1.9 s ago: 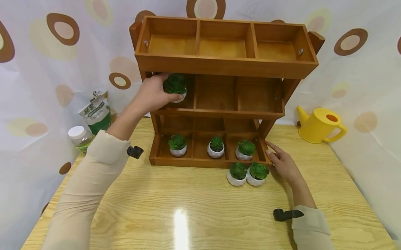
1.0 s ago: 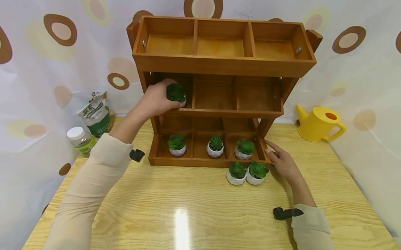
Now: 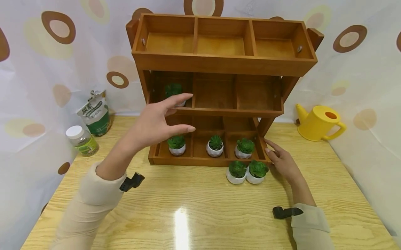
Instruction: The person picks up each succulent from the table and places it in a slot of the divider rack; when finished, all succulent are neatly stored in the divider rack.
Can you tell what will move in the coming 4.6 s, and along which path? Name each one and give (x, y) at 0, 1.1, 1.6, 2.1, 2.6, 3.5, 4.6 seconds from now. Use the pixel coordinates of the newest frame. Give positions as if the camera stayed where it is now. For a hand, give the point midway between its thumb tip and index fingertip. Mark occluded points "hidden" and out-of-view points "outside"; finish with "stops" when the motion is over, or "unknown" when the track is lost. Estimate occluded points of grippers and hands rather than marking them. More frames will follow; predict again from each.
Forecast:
green succulent in white pot: (236, 173) (236, 173) (236, 173) (236, 173) (237, 173) (238, 174) (229, 159)
left hand: (198, 113) (224, 157) (230, 162) (236, 168) (237, 170) (241, 172) (232, 157)

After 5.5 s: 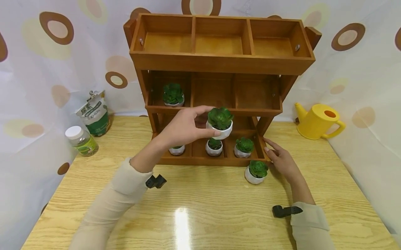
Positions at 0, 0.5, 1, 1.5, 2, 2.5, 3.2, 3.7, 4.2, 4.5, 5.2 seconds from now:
green succulent in white pot: (220, 123) (215, 105) (216, 94) (216, 89) (219, 92) (219, 95) (215, 97) stops
left hand: (223, 122) (218, 105) (219, 95) (220, 88) (222, 90) (223, 95) (221, 93) (224, 119) (233, 146) (240, 159) (251, 164)

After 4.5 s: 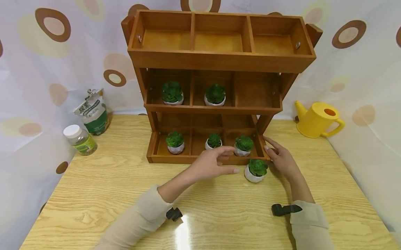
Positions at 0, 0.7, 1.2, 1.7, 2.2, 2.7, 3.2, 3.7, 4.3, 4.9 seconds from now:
green succulent in white pot: (256, 171) (256, 171) (256, 170) (259, 173) (260, 175) (260, 175) (259, 174) (258, 174) (250, 163) (237, 130)
left hand: (240, 158) (251, 163) (258, 165) (260, 167) (257, 168) (261, 170) (263, 171) (260, 170) (253, 159) (239, 128)

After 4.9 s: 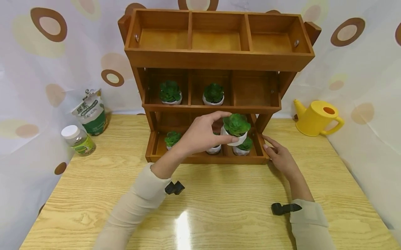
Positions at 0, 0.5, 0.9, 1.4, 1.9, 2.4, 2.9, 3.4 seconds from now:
green succulent in white pot: (236, 129) (234, 125) (234, 116) (238, 102) (250, 91) (259, 87) (265, 91) (263, 92)
left hand: (238, 127) (236, 122) (236, 114) (240, 101) (253, 91) (262, 88) (265, 92) (263, 93)

